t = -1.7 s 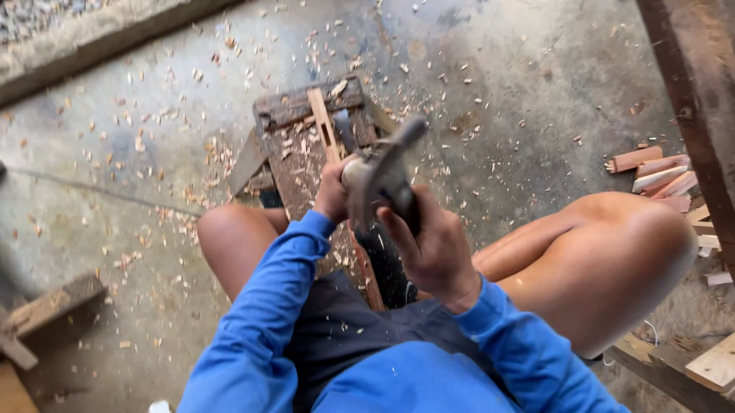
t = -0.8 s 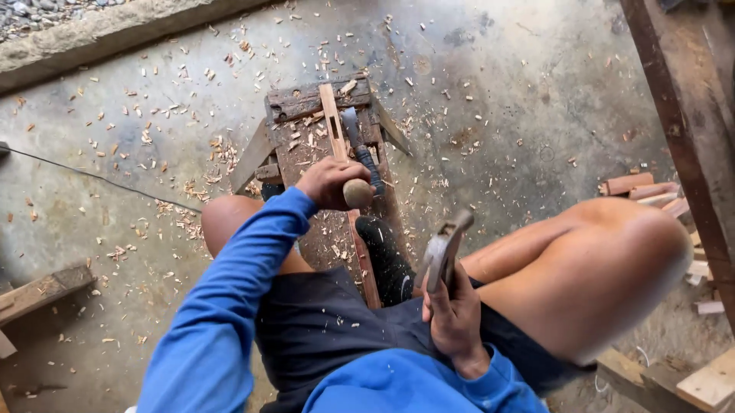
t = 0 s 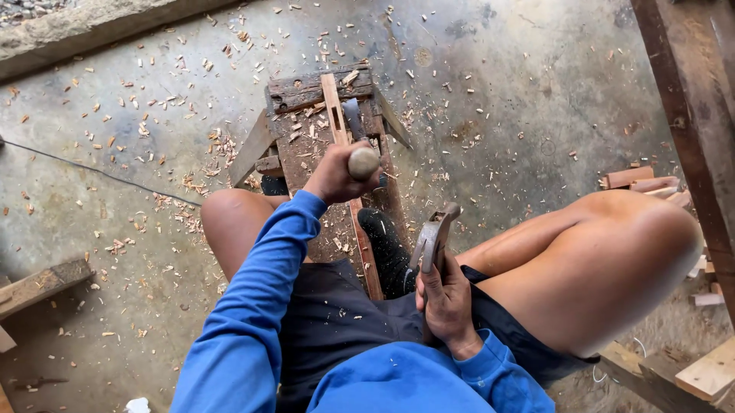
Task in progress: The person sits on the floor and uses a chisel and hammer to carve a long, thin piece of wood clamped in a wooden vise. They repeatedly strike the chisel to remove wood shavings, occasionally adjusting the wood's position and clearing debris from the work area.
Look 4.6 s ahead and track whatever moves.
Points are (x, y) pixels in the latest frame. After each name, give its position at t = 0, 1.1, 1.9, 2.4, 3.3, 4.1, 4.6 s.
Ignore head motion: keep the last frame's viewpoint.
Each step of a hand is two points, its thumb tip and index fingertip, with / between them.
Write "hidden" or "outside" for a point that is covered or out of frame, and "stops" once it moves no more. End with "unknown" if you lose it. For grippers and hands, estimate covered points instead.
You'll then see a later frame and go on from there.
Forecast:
claw hammer: (432, 250) (430, 223) (435, 220) (393, 204) (443, 220) (436, 219) (436, 221)
chisel with plain wooden handle: (358, 165) (349, 226) (352, 178) (323, 127) (339, 160) (340, 149) (331, 114)
left hand: (381, 174)/(374, 165) (354, 214)/(362, 216) (377, 178)/(369, 169) (351, 152)/(343, 142) (364, 167)/(353, 153) (364, 143)/(351, 135) (347, 103)/(339, 107)
right hand: (427, 265)/(418, 261) (422, 239)/(417, 237) (425, 239)/(419, 237) (387, 224)/(398, 221) (435, 235)/(428, 237) (429, 231)/(422, 234) (430, 229)/(422, 233)

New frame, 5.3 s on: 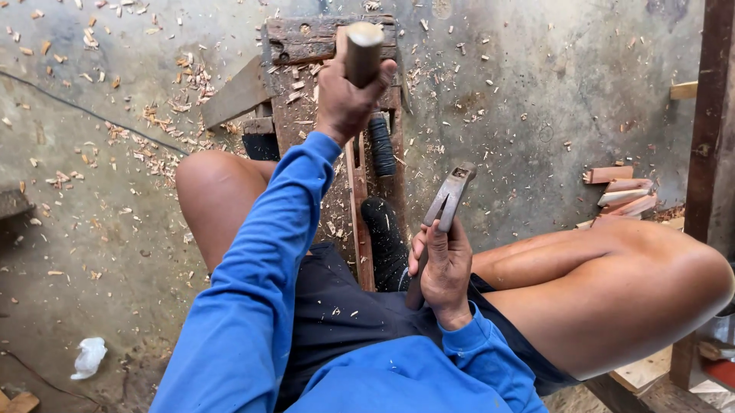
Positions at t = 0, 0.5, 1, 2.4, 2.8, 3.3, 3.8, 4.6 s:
claw hammer: (443, 216) (432, 26) (396, 54) (396, 12) (414, 18) (486, 131) (495, 223) (458, 176)
chisel with plain wooden handle: (361, 69) (365, 71) (382, 116) (365, 66) (375, 63) (357, 87) (384, 127) (385, 138)
left hand: (392, 68)/(374, 54) (386, 70)/(366, 61) (395, 121)/(396, 97) (391, 73)/(380, 64) (397, 82)/(389, 74) (390, 110)/(385, 97) (411, 141)/(404, 124) (402, 151)/(404, 132)
right hand: (439, 226)/(424, 226) (416, 0)/outside (378, 62)/(398, 67) (378, 50)/(412, 39) (380, 23)/(406, 28) (468, 157)/(470, 158) (484, 246)/(471, 237) (427, 199)/(442, 184)

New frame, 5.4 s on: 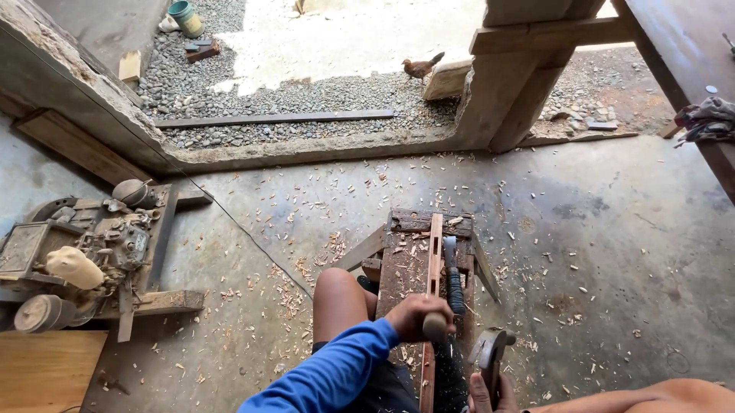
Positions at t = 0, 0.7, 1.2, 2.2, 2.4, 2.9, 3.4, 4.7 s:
claw hammer: (490, 361) (508, 368) (500, 367) (500, 358) (494, 348) (505, 340) (495, 364) (490, 359)
chisel with plain wooden handle: (434, 324) (406, 275) (423, 320) (417, 283) (424, 287) (434, 256) (422, 334) (434, 340)
left hand: (452, 330)/(450, 318) (436, 274)/(425, 266) (447, 324)/(444, 313) (445, 288)/(433, 276) (452, 292)/(440, 280) (453, 270)/(447, 264) (432, 337)/(437, 336) (448, 351)/(450, 345)
right hand: (476, 375)/(481, 375) (497, 373)/(491, 371) (489, 374)/(484, 372) (485, 370)/(482, 365) (475, 356)/(480, 348) (486, 350)/(491, 348) (482, 378)/(484, 377) (476, 371)/(479, 372)

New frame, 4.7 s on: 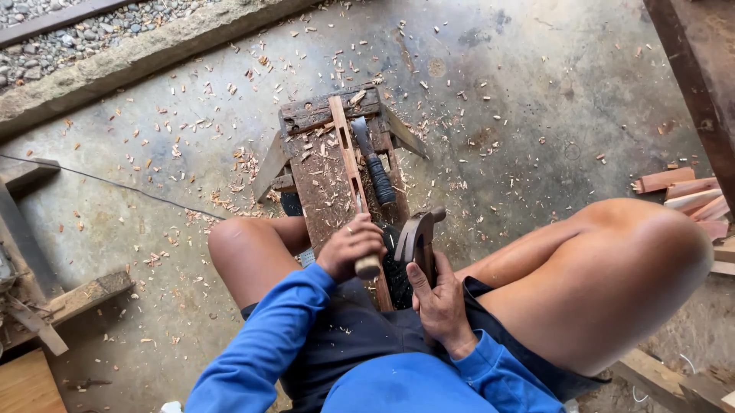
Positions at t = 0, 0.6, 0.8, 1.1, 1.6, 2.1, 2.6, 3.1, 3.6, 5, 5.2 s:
claw hammer: (420, 247) (408, 246) (406, 243) (386, 131) (326, 74) (340, 76) (368, 63) (365, 69) (352, 87) (407, 166) (428, 197)
chisel with plain wooden handle: (364, 247) (320, 188) (332, 158) (327, 115) (331, 110) (338, 120) (347, 118) (354, 127) (350, 118) (297, 144) (333, 161)
left hand: (381, 250)/(381, 245) (347, 175)/(336, 173) (358, 151)/(346, 149) (349, 110)/(342, 109) (351, 108)/(349, 109) (359, 129)/(359, 116) (369, 117)/(362, 116) (373, 123)/(368, 120) (366, 114)/(363, 120) (298, 127)/(288, 128) (338, 165)/(317, 161)
right hand: (409, 266)/(413, 261) (399, 267)/(401, 259) (396, 264)/(399, 258) (368, 154)/(379, 153) (314, 85)/(336, 79) (334, 96)/(359, 96) (347, 68)/(363, 76) (349, 67)/(367, 82) (345, 99)/(363, 95) (402, 184)/(403, 183) (424, 215)/(420, 213)

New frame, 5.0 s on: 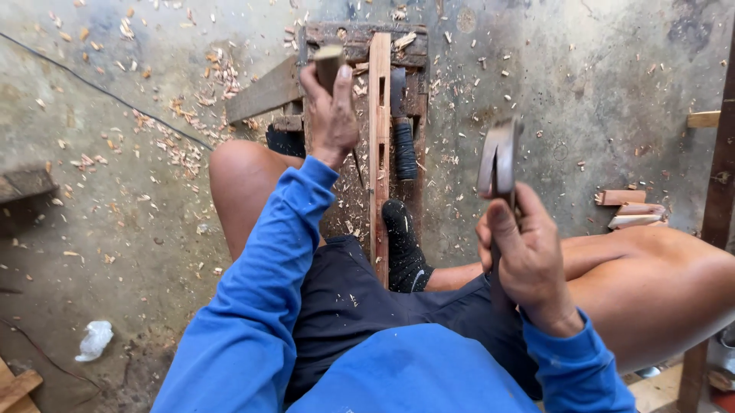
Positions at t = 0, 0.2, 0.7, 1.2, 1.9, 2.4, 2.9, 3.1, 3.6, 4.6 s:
claw hammer: (502, 184) (500, 216) (514, 236) (524, 238) (500, 246) (502, 227) (423, 178) (402, 176) (443, 191) (413, 190)
chisel with plain wooden handle: (335, 92) (356, 115) hidden hidden (355, 113) stops
wide chisel with black wrapped handle: (402, 126) (402, 126) (402, 126) (425, 86) (365, 136) (384, 139) (375, 134) (373, 134) (369, 134) hidden
left hand: (347, 73)/(326, 66) (362, 122)/(337, 110) (374, 134)/(373, 101) (414, 74)/(422, 80) (389, 140)/(376, 116) (401, 149)/(397, 121) (399, 154)/(394, 116) (397, 153)/(384, 105) (397, 142)/(391, 117) (410, 148)/(403, 109)
right hand: (497, 206)/(482, 196) (495, 237)/(480, 227) (504, 253)/(490, 244) (514, 257)/(497, 243) (496, 260)/(477, 248) (486, 260)/(477, 234) (419, 222)/(440, 191) (402, 220)/(426, 189) (428, 233)/(456, 205) (405, 231)/(432, 196)

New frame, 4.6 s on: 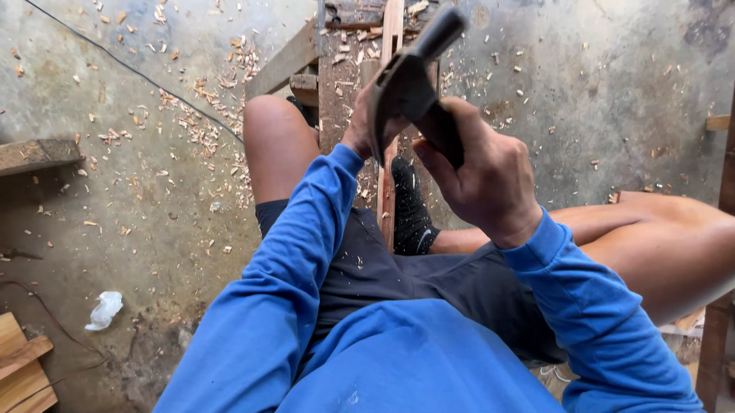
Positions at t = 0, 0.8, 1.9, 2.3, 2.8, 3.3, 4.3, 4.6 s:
claw hammer: (423, 101) (469, 90) (460, 84) (437, 104) (506, 152) (513, 142) (533, 90) (540, 90)
wide chisel with black wrapped handle: hidden (389, 83) (386, 91) (395, 83) (407, 72) (432, 74) (429, 83) (428, 84)
left hand: (419, 109)/(412, 72) (406, 94)/(401, 73) (415, 103)/(411, 84) (411, 103)/(411, 77) (429, 89)/(424, 63) (448, 90)/(446, 69) (446, 98)/(444, 74) (445, 97)/(441, 75)
right hand: (416, 142)/(439, 108) (453, 130)/(471, 111) (448, 129)/(468, 113) (432, 141)/(455, 133) (491, 179)/(484, 180) (498, 171)/(488, 167) (513, 126)/(504, 122) (516, 127)/(506, 118)

